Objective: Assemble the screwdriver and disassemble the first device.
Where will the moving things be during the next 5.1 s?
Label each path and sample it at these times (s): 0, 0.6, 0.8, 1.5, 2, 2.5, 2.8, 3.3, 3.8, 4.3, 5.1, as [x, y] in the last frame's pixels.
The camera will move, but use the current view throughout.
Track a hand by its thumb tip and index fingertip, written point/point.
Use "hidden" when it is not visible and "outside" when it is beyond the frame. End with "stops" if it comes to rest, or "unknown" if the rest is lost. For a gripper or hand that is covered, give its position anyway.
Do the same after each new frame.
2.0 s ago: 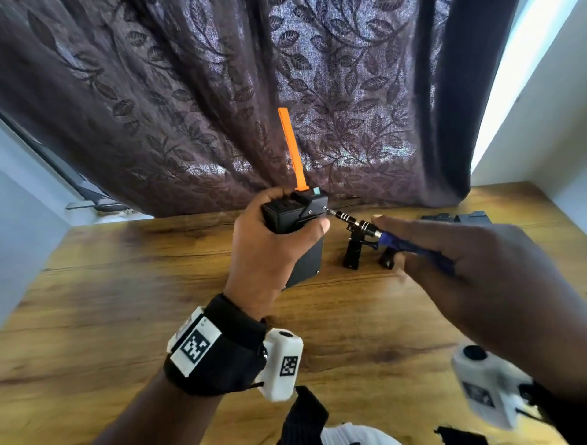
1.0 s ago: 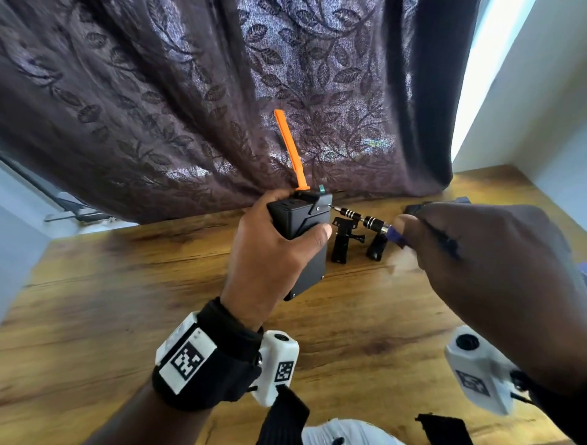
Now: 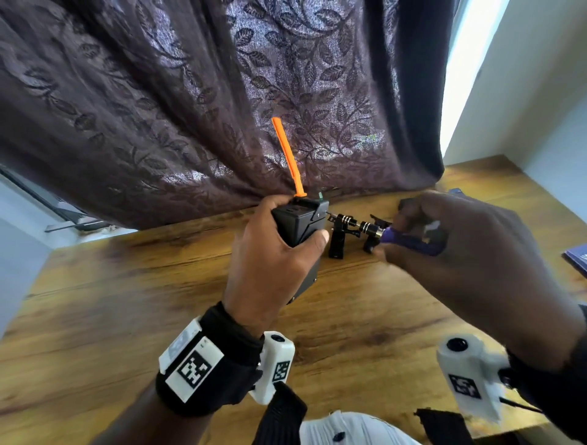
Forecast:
black box device with orange strap: [303, 237] [306, 243] [299, 253] [291, 254] [285, 253] [283, 240] [279, 237] [286, 235] [283, 235] [286, 228] [282, 241]
blue-handled precision screwdriver: [386, 235] [391, 244] [383, 232] [351, 243] [353, 244] [360, 247] [360, 246] [361, 247] [357, 250] [359, 255] [358, 255]
left hand: [323, 232]/[304, 206] [327, 235]/[308, 212] [316, 228]/[307, 223] [288, 216]/[296, 223] [300, 224]/[290, 220] [301, 233]/[279, 209] [300, 229]/[278, 205] [304, 233]/[281, 209] [303, 233]/[279, 210] [302, 231]/[280, 205] [298, 244]/[279, 218]
right hand: [371, 254]/[395, 238] [386, 243]/[400, 258] [378, 237]/[388, 247] [355, 250]/[345, 234] [355, 244]/[348, 239] [356, 244]/[370, 265] [351, 270]/[367, 253] [358, 257]/[372, 255] [360, 229]/[395, 277] [359, 242]/[373, 286] [352, 251]/[379, 283]

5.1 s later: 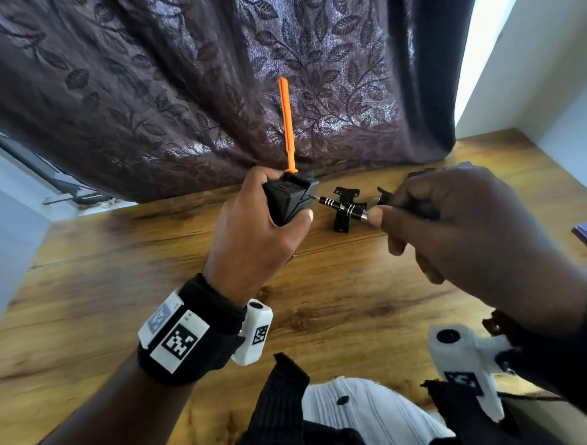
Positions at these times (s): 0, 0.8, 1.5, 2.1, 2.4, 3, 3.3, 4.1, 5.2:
black box device with orange strap: [291, 206] [291, 223] [284, 239] [273, 243] [275, 249] [262, 226] [250, 197] [250, 186] [269, 194]
blue-handled precision screwdriver: [373, 217] [371, 223] [360, 240] [357, 242] [356, 250] [352, 252] [353, 247] [358, 252] [359, 242]
left hand: [307, 209]/[287, 183] [309, 219]/[293, 198] [304, 231]/[289, 212] [265, 223]/[274, 220] [271, 233]/[272, 224] [256, 213]/[281, 210] [287, 223]/[250, 184] [287, 220]/[241, 175] [262, 179]/[259, 165]
right hand: [368, 213]/[395, 245] [370, 233]/[388, 235] [354, 239]/[369, 257] [364, 244]/[339, 219] [365, 254]/[341, 231] [356, 267]/[334, 233] [358, 262]/[336, 224] [363, 265]/[338, 227] [367, 259]/[365, 241]

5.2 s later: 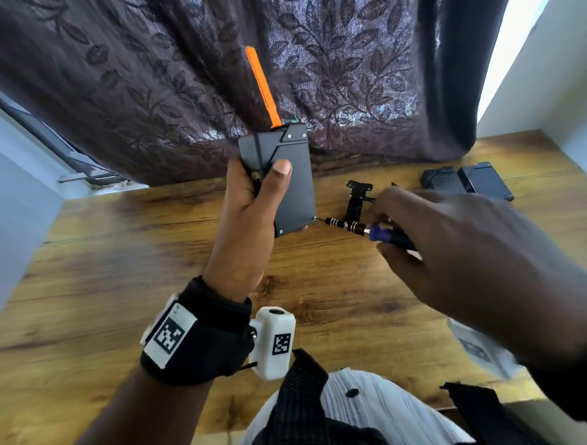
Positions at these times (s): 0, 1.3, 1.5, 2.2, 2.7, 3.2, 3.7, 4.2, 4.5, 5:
black box device with orange strap: [284, 180] [292, 155] [294, 158] [291, 157] [296, 156] [299, 156] [293, 163] [282, 171] [283, 173] [290, 166]
blue-handled precision screwdriver: [375, 233] [381, 223] [380, 222] [380, 223] [382, 227] [381, 231] [382, 231] [377, 230] [376, 231] [380, 229]
left hand: [279, 164]/[276, 150] [297, 146]/[287, 126] [299, 150]/[287, 128] [296, 149]/[283, 123] [302, 150]/[287, 125] [309, 152]/[292, 126] [300, 155]/[290, 135] [281, 157]/[294, 151] [289, 162]/[301, 157] [312, 180]/[310, 166]
right hand: [382, 250]/[381, 232] [365, 236]/[388, 239] [375, 219]/[394, 243] [367, 235]/[393, 234] [377, 224]/[400, 249] [374, 226]/[393, 260] [400, 253]/[391, 235] [381, 253]/[392, 235] [379, 224]/[391, 246] [382, 236]/[401, 255]

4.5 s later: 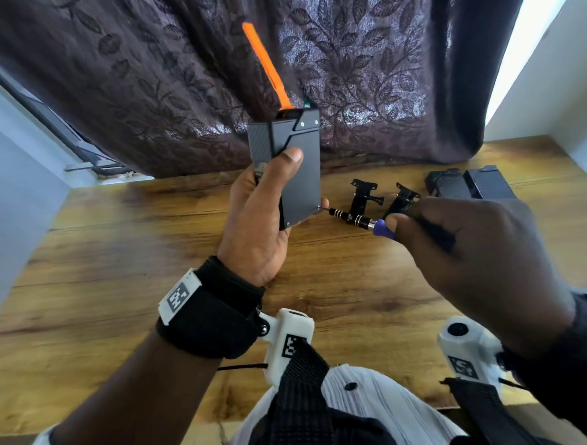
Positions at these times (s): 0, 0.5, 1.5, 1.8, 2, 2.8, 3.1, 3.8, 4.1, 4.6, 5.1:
black box device with orange strap: [290, 167] [297, 160] [297, 155] [300, 161] [298, 162] [302, 157] [301, 154] [292, 169] [275, 166] [273, 164] [282, 161]
blue-handled precision screwdriver: [381, 228] [385, 225] [387, 225] [388, 225] [385, 228] [384, 225] [384, 224] [374, 233] [379, 235] [358, 238] [351, 234]
left hand: [297, 156]/[309, 152] [319, 175]/[318, 161] [319, 171]/[319, 157] [324, 176]/[324, 163] [323, 176]/[322, 164] [326, 172]/[324, 164] [324, 169]/[322, 159] [313, 170]/[309, 162] [290, 157]/[290, 153] [286, 194]/[291, 156] [282, 196]/[298, 151]
right hand: [384, 220]/[395, 243] [387, 233]/[405, 252] [383, 244]/[399, 233] [380, 230]/[396, 244] [378, 250]/[396, 228] [386, 217]/[409, 255] [375, 249]/[397, 229] [378, 228]/[375, 249] [388, 228]/[358, 213] [362, 254]/[336, 222] [354, 254]/[330, 218]

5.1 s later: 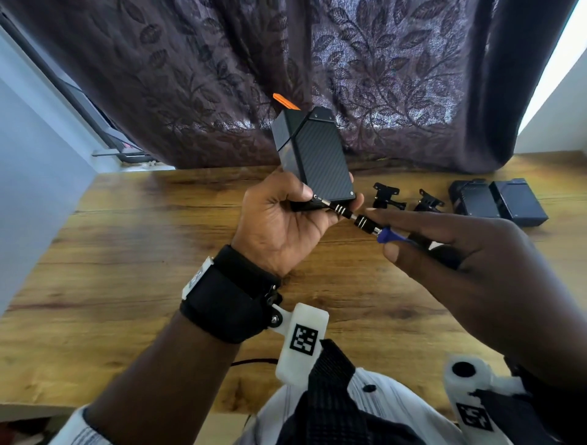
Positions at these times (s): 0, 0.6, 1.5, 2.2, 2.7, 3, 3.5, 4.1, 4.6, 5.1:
black box device with orange strap: [315, 158] [327, 169] [323, 175] [333, 157] [334, 152] [331, 150] [331, 152] [334, 154] [332, 146] [327, 143]
blue-handled precision screwdriver: [385, 235] [401, 231] [392, 237] [399, 231] [392, 232] [392, 233] [395, 234] [399, 235] [396, 227] [392, 226]
left hand: [314, 192]/[330, 149] [301, 147]/[333, 146] [302, 152]/[331, 151] [312, 135]/[343, 136] [311, 130]/[346, 130] [308, 129]/[344, 131] [310, 131]/[342, 132] [313, 130]/[346, 131] [312, 124]/[345, 129] [307, 121]/[340, 125]
right hand: [387, 255]/[364, 217] [405, 253]/[388, 224] [382, 236]/[402, 250] [393, 232]/[408, 246] [392, 228]/[408, 256] [378, 255]/[395, 241] [382, 245]/[404, 245] [395, 220]/[408, 260] [385, 224]/[402, 243] [391, 215]/[399, 234]

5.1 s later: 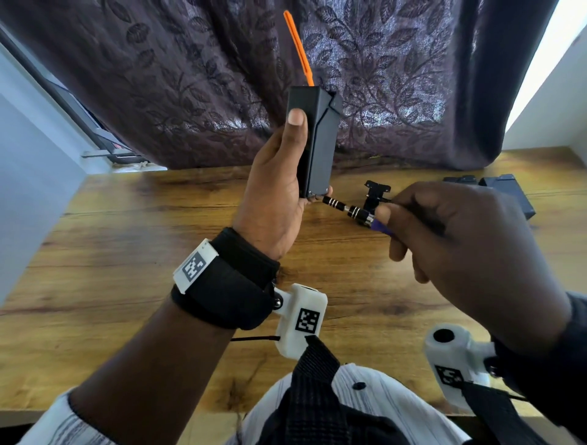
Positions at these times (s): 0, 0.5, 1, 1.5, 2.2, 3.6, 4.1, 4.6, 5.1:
left hand: [294, 120]/[328, 123] [296, 122]/[330, 123] [302, 122]/[334, 125] [303, 118]/[335, 122] [299, 120]/[332, 123] [285, 111]/[320, 113] [285, 119]/[323, 120] [292, 123]/[330, 123] [293, 127]/[331, 122]
right hand: [377, 212]/[385, 231] [370, 229]/[386, 250] [385, 210]/[410, 253] [385, 207]/[405, 247] [371, 240]/[396, 227] [363, 227]/[379, 224] [365, 235]/[381, 231] [365, 231]/[385, 232] [371, 227]/[378, 230]

